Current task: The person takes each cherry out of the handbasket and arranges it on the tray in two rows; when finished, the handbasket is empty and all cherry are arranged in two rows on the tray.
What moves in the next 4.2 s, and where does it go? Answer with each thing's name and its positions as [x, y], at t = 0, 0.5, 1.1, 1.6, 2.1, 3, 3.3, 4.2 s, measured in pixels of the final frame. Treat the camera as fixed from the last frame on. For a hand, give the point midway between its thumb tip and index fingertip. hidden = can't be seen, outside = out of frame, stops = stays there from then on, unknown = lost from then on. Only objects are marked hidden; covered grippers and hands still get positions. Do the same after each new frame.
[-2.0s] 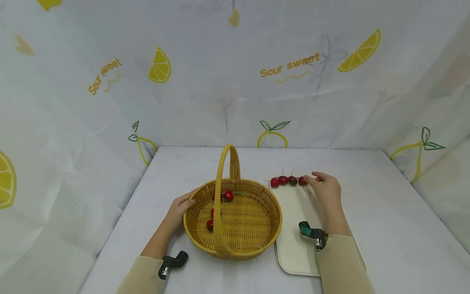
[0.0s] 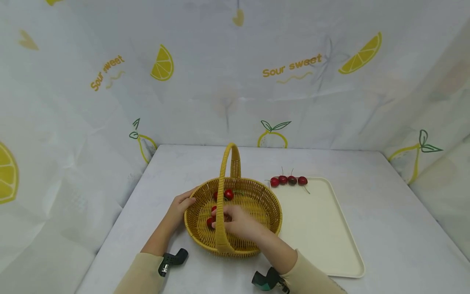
red cherry: [210, 222] [211, 224] [212, 227] [212, 241] [211, 240] [228, 205] [241, 194] [294, 168]
right hand: [217, 223] [215, 232] [218, 232] [220, 242] [221, 242] [235, 209] [248, 198] [301, 171]

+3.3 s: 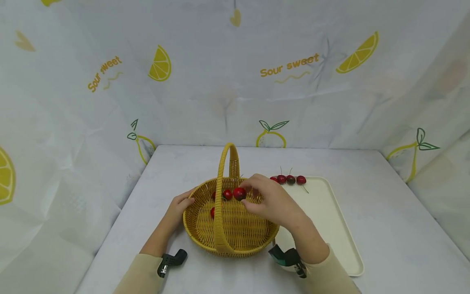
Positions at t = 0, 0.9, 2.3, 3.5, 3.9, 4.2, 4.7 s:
red cherry: [239, 194] [292, 167] [312, 177] [310, 181] stops
right hand: [247, 198] [300, 171] [320, 180] [325, 170] [320, 159] [304, 158] [269, 172]

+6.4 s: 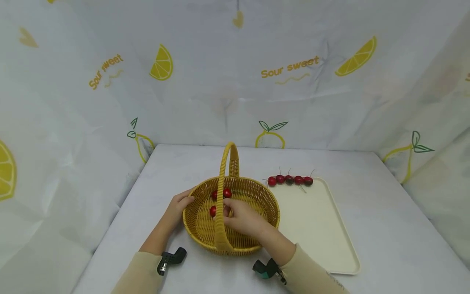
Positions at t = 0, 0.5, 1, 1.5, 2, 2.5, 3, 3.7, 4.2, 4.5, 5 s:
red cherry: [214, 211] [213, 211] [213, 223] [219, 221] [225, 220] [206, 235] [214, 228] [226, 217] [241, 198] [252, 191] [275, 177]
right hand: [225, 219] [222, 213] [220, 222] [219, 231] [225, 224] [224, 227] [222, 241] [230, 222] [245, 203] [256, 196] [282, 181]

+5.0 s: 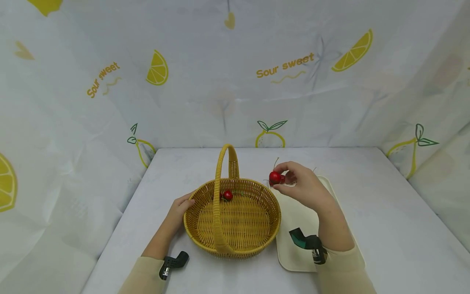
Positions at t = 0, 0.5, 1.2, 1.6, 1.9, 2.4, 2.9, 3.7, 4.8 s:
red cherry: [275, 177] [300, 167] [320, 170] [321, 175] [322, 179] stops
right hand: [281, 181] [306, 170] [326, 173] [328, 177] [330, 180] [332, 181] [333, 168] [295, 161] [243, 195]

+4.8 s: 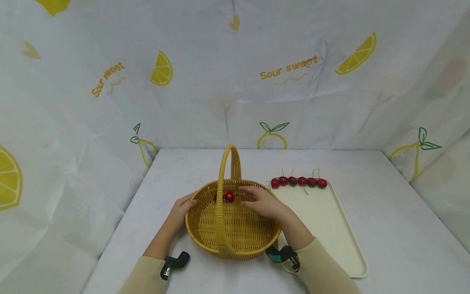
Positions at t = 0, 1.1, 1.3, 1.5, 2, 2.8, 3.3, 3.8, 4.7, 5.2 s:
dark red cherry: [229, 196] [229, 196] [229, 196] [229, 197] [230, 200] [235, 217] [235, 206] [245, 191] [287, 176] [283, 186]
right hand: [245, 196] [241, 202] [241, 204] [240, 206] [237, 205] [237, 222] [235, 211] [246, 195] [291, 179] [288, 188]

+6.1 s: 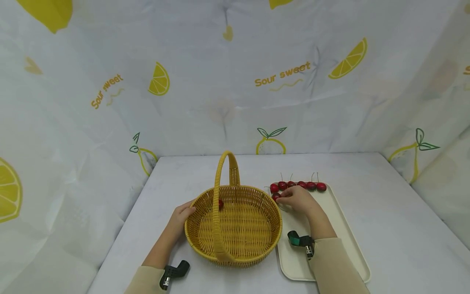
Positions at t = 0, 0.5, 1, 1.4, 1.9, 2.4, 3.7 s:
right hand: [285, 201] [288, 190] [284, 180] [277, 179] [264, 176] [232, 172] [225, 209]

